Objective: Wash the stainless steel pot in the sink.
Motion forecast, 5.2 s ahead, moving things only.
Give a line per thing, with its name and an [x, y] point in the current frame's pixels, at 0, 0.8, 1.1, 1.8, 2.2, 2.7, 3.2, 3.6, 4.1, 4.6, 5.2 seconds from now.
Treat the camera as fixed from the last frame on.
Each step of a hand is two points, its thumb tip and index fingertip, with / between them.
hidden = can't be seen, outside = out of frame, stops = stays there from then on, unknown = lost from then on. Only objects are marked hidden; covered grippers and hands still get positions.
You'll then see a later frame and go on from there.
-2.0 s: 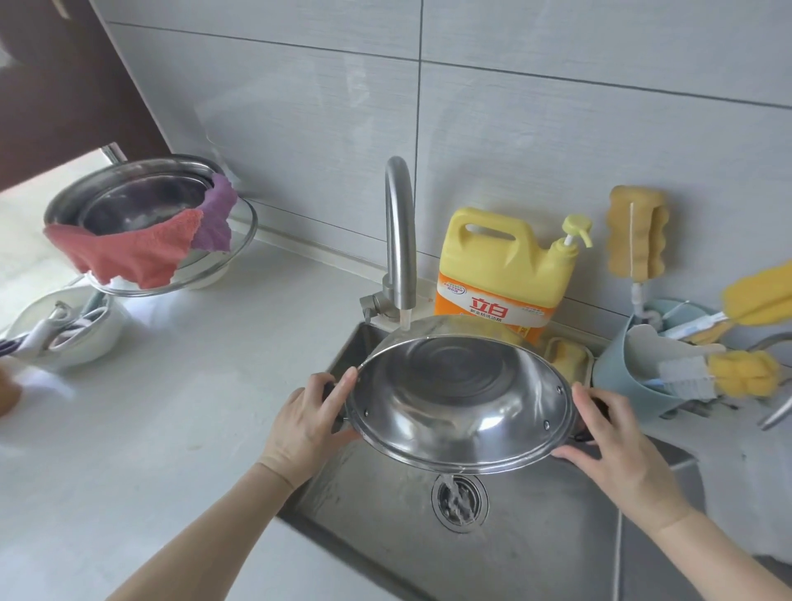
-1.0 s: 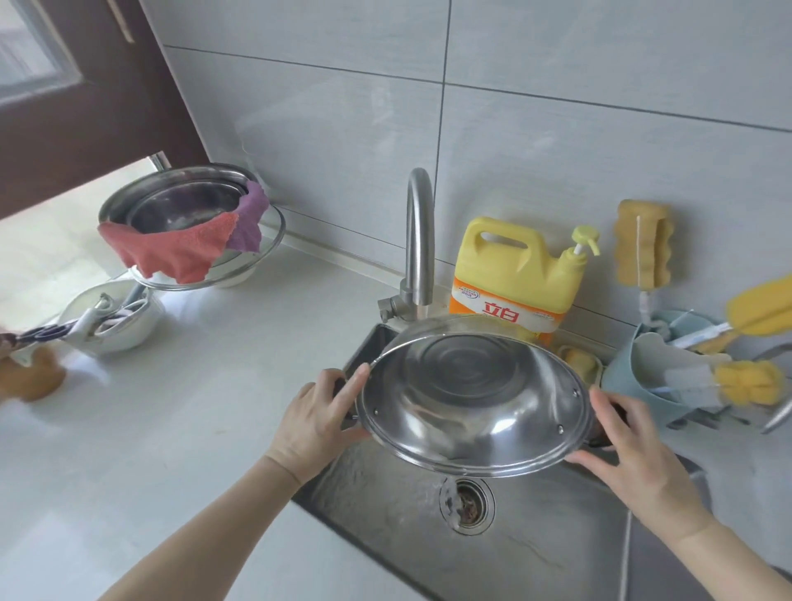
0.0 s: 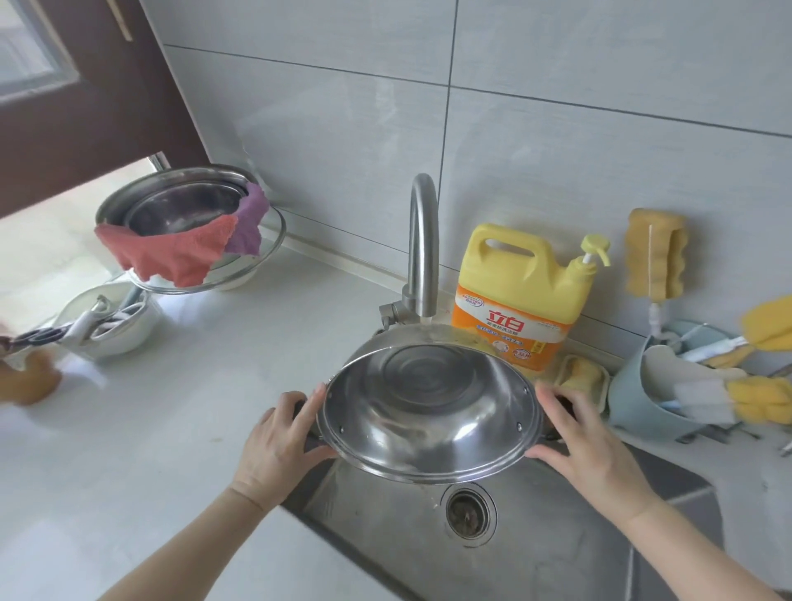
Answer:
stainless steel pot: [429, 405] [493, 408] [471, 407] [444, 405] [543, 412] [591, 369] [474, 434] [401, 406] [437, 400] [469, 399] [435, 400]
left hand: [344, 445]/[324, 379] [389, 445]/[382, 364] [371, 454]/[364, 370] [354, 445]/[338, 365] [418, 419]/[406, 359] [410, 379]/[391, 331] [375, 444]/[362, 381] [317, 453]/[303, 382] [347, 443]/[334, 364] [369, 441]/[366, 355] [343, 444]/[330, 367]
right hand: [527, 463]/[535, 371] [589, 488]/[602, 382] [568, 479]/[578, 377] [543, 474]/[551, 373] [669, 474]/[692, 408] [725, 438]/outside [568, 491]/[597, 410] [499, 457]/[500, 366] [528, 463]/[534, 368] [557, 463]/[579, 370] [531, 475]/[539, 368]

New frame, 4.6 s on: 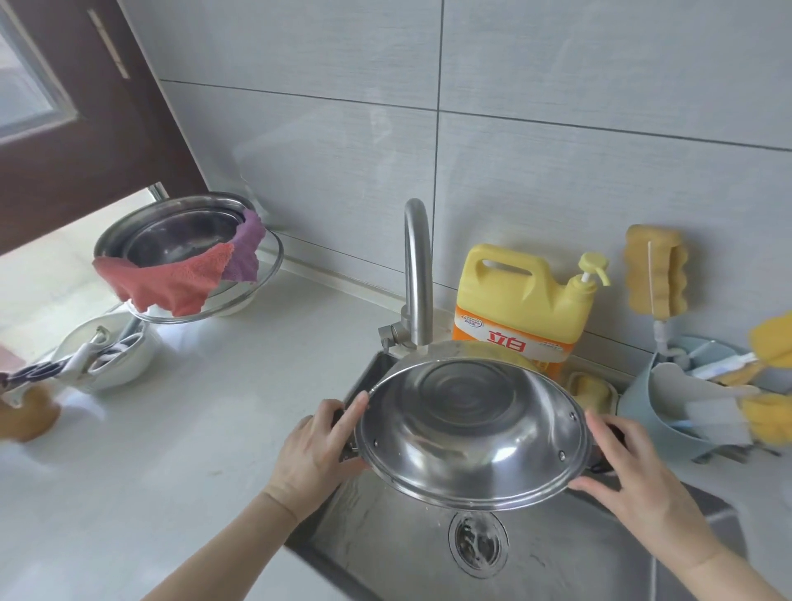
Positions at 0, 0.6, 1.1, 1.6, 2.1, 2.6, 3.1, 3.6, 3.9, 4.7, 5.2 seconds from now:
stainless steel pot: [471, 426] [435, 429] [587, 378] [608, 380] [493, 515] [416, 442] [485, 465] [427, 456] [469, 449] [601, 388] [605, 406]
left hand: [370, 473]/[364, 384] [343, 478]/[327, 397] [407, 399]/[389, 348] [424, 414]/[402, 339] [371, 506]/[413, 405] [319, 420]/[378, 321] [357, 471]/[400, 376] [327, 450]/[368, 348] [379, 470]/[371, 370] [365, 382]/[289, 333] [399, 412]/[369, 336]
right hand: [566, 493]/[583, 394] [539, 506]/[542, 393] [735, 458]/outside [775, 474]/[784, 388] [623, 568]/[575, 450] [496, 532]/[512, 419] [625, 488]/[564, 373] [524, 540]/[529, 416] [565, 512]/[583, 403] outside outside

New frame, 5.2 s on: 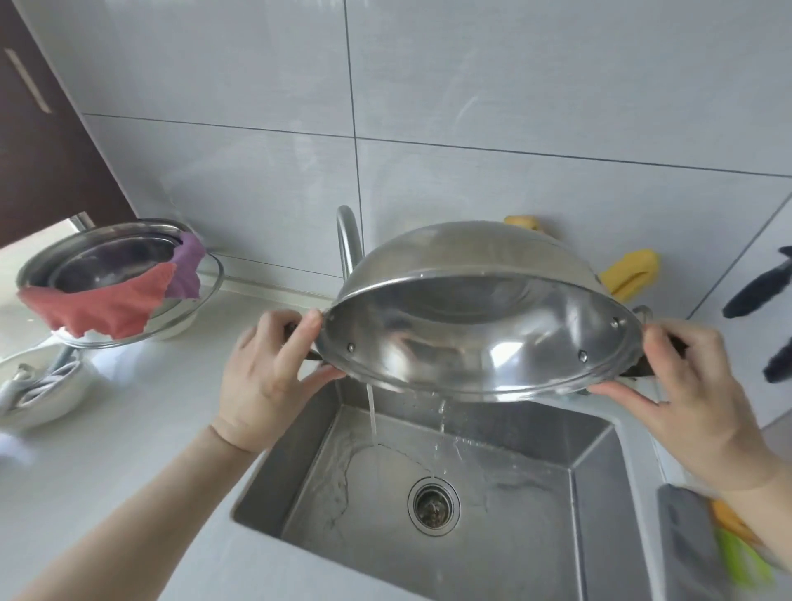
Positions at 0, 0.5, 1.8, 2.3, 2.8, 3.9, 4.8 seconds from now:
stainless steel pot: [479, 315] [483, 485] [475, 517] [473, 516] [474, 516] [457, 497] [559, 231]
left hand: [347, 361]/[318, 291] [408, 508]/[416, 417] [334, 392]/[330, 393] [400, 339]/[405, 348] [335, 329]/[339, 341] [387, 527]/[398, 439] [353, 285]/[300, 209]
right hand: [598, 373]/[638, 303] [561, 519]/[556, 428] [546, 542]/[531, 469] [542, 544]/[531, 468] [542, 545]/[533, 470] [519, 545]/[520, 458] [753, 329]/outside

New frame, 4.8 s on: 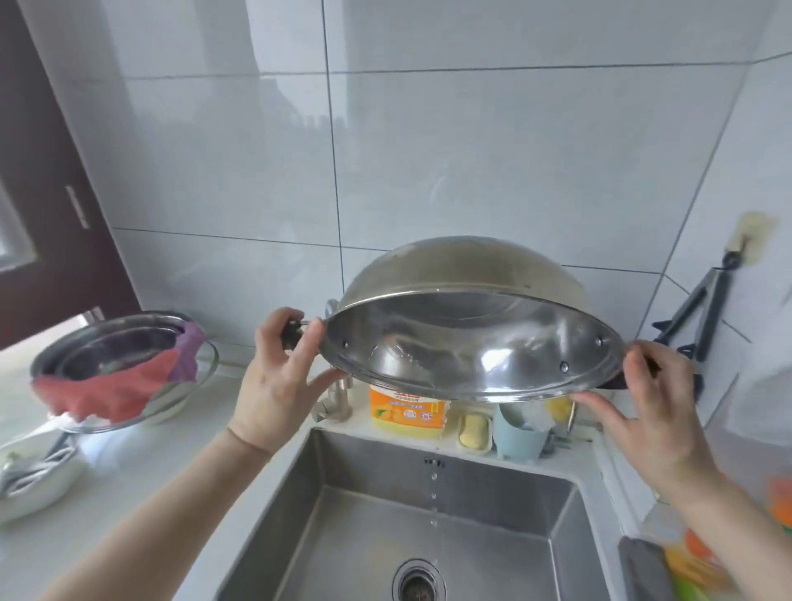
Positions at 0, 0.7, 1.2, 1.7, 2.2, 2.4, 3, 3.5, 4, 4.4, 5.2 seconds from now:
stainless steel pot: [470, 322] [462, 370] [456, 453] [456, 470] [603, 559] outside hidden hidden hidden hidden hidden
left hand: [342, 361]/[312, 313] [371, 416]/[366, 310] [358, 482]/[366, 388] [351, 492]/[375, 392] [466, 523]/[531, 432] outside/[700, 506] unknown
right hand: [589, 378]/[625, 328] [560, 413]/[559, 319] [563, 480]/[526, 391] [574, 514]/[540, 414] outside/[763, 545] outside unknown

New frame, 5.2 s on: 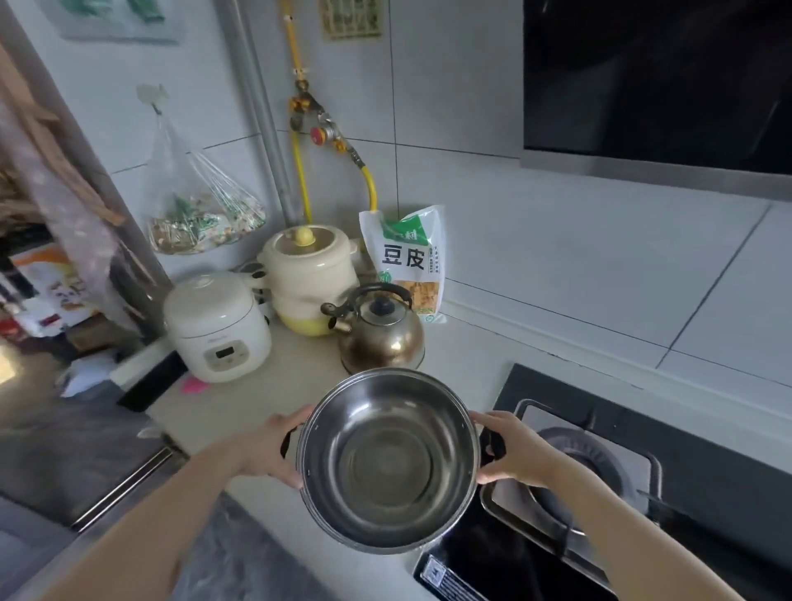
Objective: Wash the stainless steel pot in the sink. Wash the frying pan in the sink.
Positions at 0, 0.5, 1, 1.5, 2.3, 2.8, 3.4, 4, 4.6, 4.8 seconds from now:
left hand: [301, 494]/[321, 401] [300, 489]/[319, 403] [393, 457]/[388, 389] [778, 600]/[738, 479] unknown
right hand: [475, 480]/[460, 413] [471, 485]/[464, 420] [530, 485]/[567, 433] unknown

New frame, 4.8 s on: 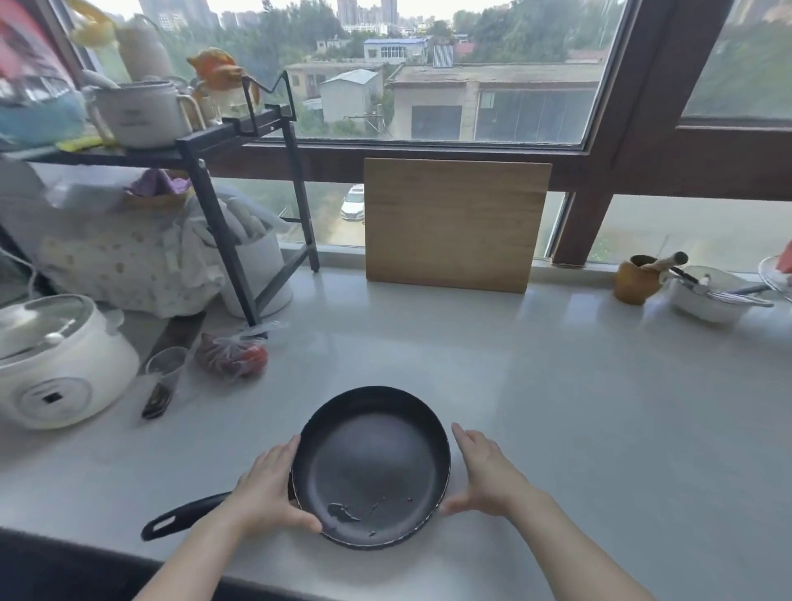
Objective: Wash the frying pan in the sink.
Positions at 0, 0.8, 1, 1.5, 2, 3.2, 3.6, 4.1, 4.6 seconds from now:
black frying pan: [371, 467] [446, 432] [567, 443] outside outside outside outside outside outside
left hand: [323, 526]/[308, 426] [387, 476]/[410, 374] [493, 461]/[541, 371] outside outside outside outside outside outside
right hand: [435, 506]/[455, 416] [502, 499]/[510, 414] [622, 540]/[654, 450] outside outside outside outside outside outside

